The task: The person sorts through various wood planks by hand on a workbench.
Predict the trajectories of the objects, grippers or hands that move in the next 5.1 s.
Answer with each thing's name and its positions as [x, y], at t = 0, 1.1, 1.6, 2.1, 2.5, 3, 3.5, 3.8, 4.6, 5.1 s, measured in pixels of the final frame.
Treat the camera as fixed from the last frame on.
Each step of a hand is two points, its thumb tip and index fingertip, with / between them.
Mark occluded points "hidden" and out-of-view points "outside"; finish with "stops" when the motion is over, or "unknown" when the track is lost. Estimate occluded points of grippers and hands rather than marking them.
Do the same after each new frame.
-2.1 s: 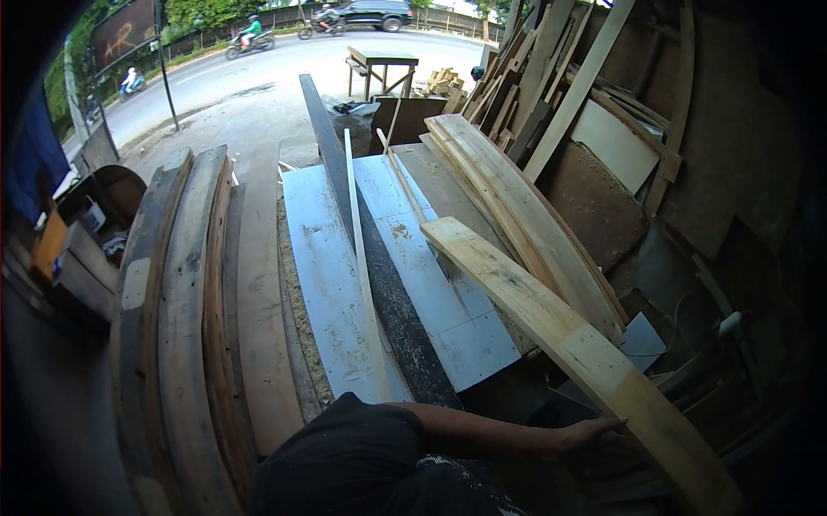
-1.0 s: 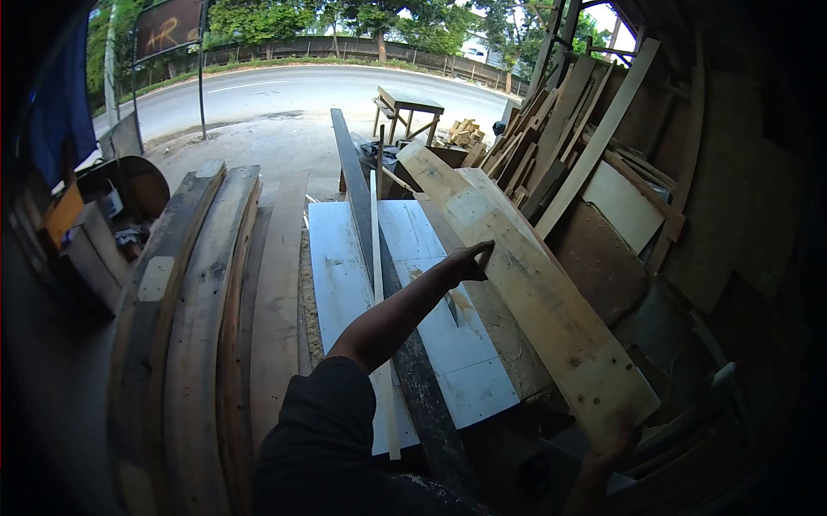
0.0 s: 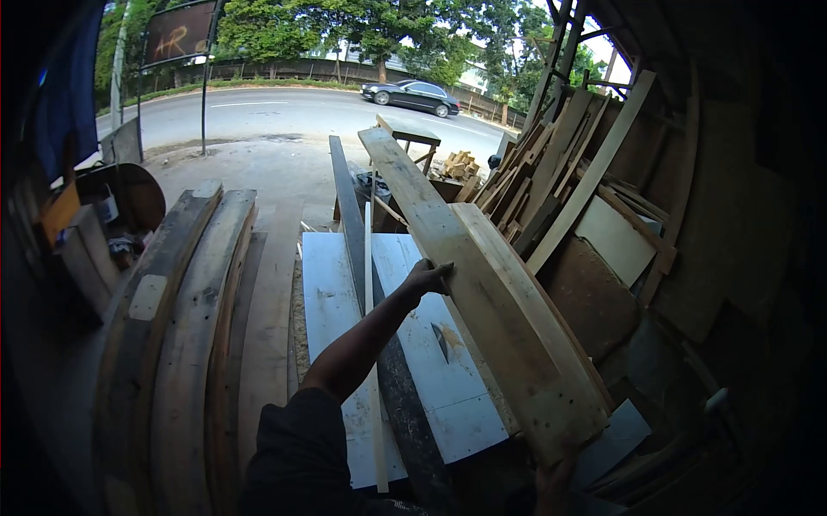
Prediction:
pale wooden plank: [472, 271] [536, 406] [572, 432] [588, 389] [573, 336] [539, 285] stops
left hand: [451, 264]/[448, 271] [514, 363]/[514, 363] [560, 414]/[546, 416] [541, 415]/[533, 403] [371, 478]/[375, 471] outside outside unknown
right hand: [565, 441]/[566, 426] outside outside [623, 503]/[615, 497] [623, 422]/[615, 431] [601, 462]/[597, 464] [525, 493]/[524, 487] [477, 512]/[477, 501] outside outside

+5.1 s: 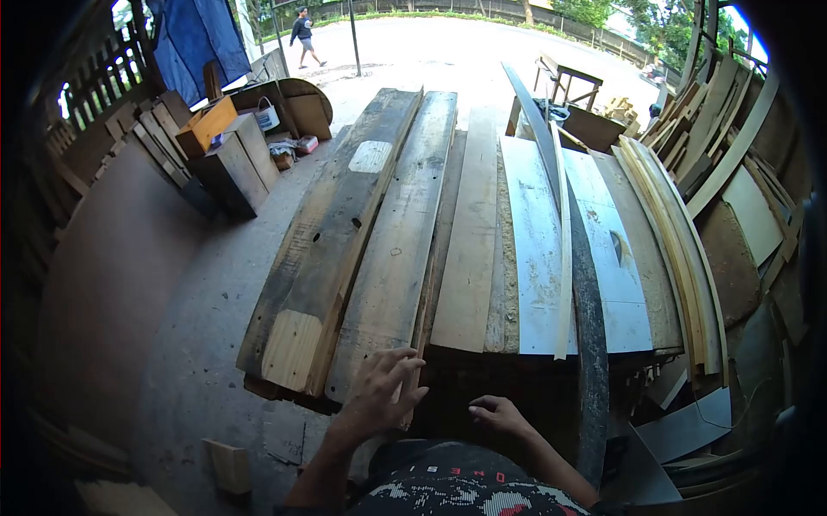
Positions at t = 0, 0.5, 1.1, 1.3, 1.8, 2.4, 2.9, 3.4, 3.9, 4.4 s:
weathered plank with nail holes: [404, 226] [390, 255] [414, 234] [427, 248] [520, 344] [580, 433] [524, 444] [466, 449] outside hidden
left hand: [424, 396]/[422, 366] [368, 413]/[371, 387] [410, 411]/[376, 359] [425, 425]/[391, 370] [485, 477]/[452, 433] [476, 484]/[514, 464] unknown
right hand: [473, 409]/[473, 407] [414, 411]/[417, 407] [428, 395]/[420, 392] [447, 405]/[437, 402] [513, 474]/[502, 460] outside/[521, 511] [494, 486]/[491, 475] outside/[473, 505] outside/[519, 510] outside

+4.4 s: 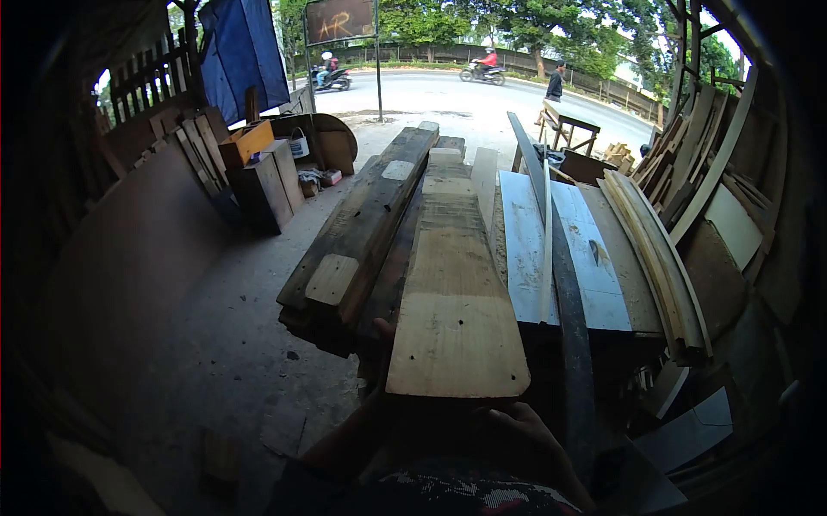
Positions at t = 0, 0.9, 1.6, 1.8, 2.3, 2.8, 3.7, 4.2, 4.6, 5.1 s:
weathered plank with nail holes: hidden hidden [447, 230] [454, 225] [467, 232] [467, 236] [503, 274] [512, 274] [507, 251] [517, 246]
right hand: [493, 413]/[479, 411] [481, 413]/[471, 409] [472, 414]/[463, 412] [473, 416]/[464, 414] [484, 420]/[475, 417] [511, 407]/[508, 390] [496, 414]/[512, 386] [565, 396]/[544, 371] [570, 343]/[541, 310] [588, 348]/[560, 311]

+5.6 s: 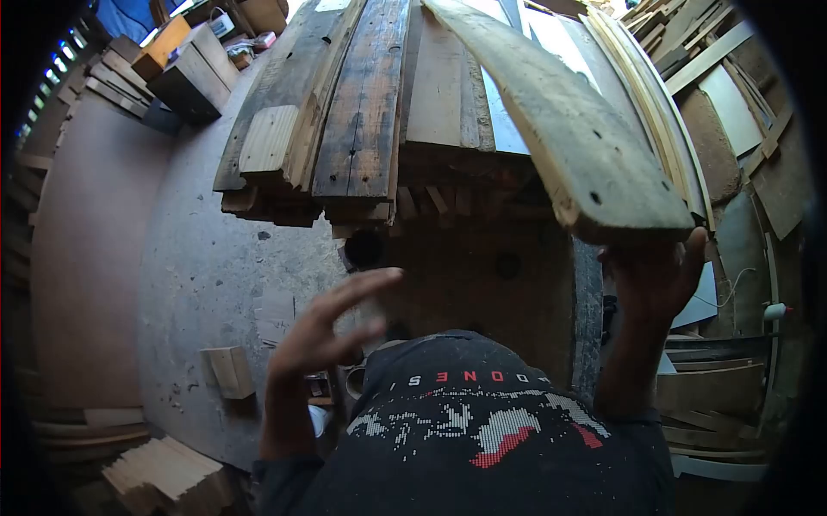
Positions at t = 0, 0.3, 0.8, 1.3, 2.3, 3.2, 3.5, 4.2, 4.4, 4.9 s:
weathered plank with nail holes: [549, 103] [538, 129] [536, 135] [611, 171] [630, 257] [616, 237] [616, 222] [614, 199] [618, 194] [600, 176]
left hand: [380, 351]/[395, 298] [414, 330]/[418, 306] [473, 103]/[491, 121] [556, 117]/[572, 124] [644, 260]/[644, 247] [628, 228]/[632, 212] [626, 218]/[629, 199] [622, 200]/[618, 170] [620, 201]/[615, 171] unknown
right hand: [705, 236]/[658, 192] [623, 241]/[609, 222] [633, 369]/[657, 329] [674, 397]/[679, 385] [699, 410]/[695, 416] unknown

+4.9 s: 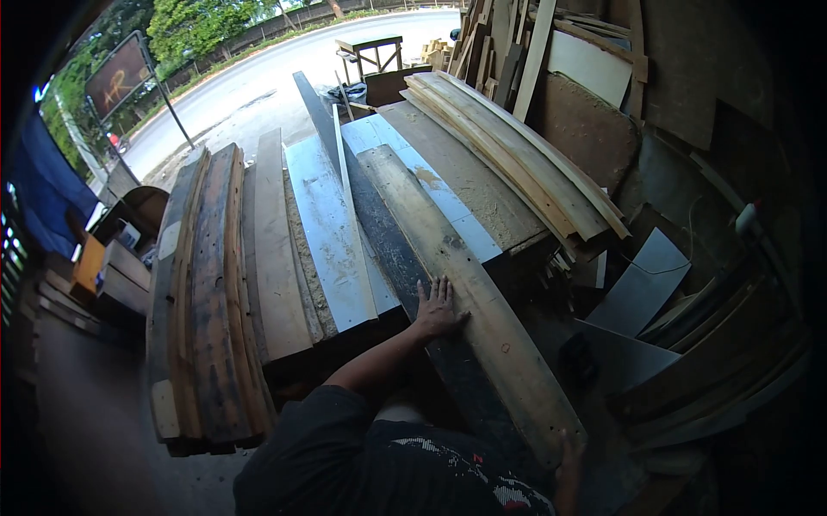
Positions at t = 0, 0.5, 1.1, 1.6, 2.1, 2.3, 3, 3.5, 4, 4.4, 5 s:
weathered plank with nail holes: [463, 281] [446, 258] [429, 235] [426, 227] [423, 220] [416, 210] [409, 198] [405, 191] [397, 180] [394, 175] [393, 170]
long thin wood strip: [349, 206] [349, 206] [333, 198] [317, 198] stops
right hand: [564, 434]/[578, 433] [539, 399]/[556, 393] [528, 378]/[542, 375] [523, 371]/[537, 367] [515, 354]/[531, 355] [511, 348]/[529, 350] [495, 325]/[515, 329] [479, 302]/[502, 308] [457, 272]/[483, 286] [465, 265]/[475, 286] [456, 258]/[454, 274]

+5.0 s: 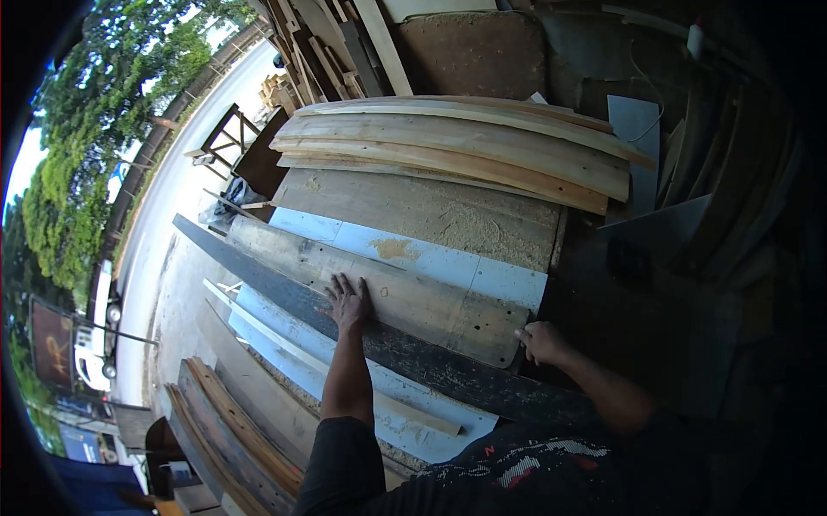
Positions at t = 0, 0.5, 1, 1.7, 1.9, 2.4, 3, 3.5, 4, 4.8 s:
weathered plank with nail holes: [362, 286] [329, 278] [314, 270] [311, 270] [313, 268] [301, 266] [285, 263] [270, 263] [307, 274] [312, 312]
left hand: [358, 278]/[336, 274] [329, 268]/[311, 264] [317, 263]/[300, 259] unknown
right hand: [517, 331]/[526, 347] [473, 317]/[483, 333] [447, 309]/[458, 325] [428, 335]/[439, 329] [417, 330]/[429, 329] [390, 321]/[403, 319] [366, 308]/[374, 309] [330, 270]/[342, 284] [473, 283]/[477, 263] [618, 383]/[622, 348]

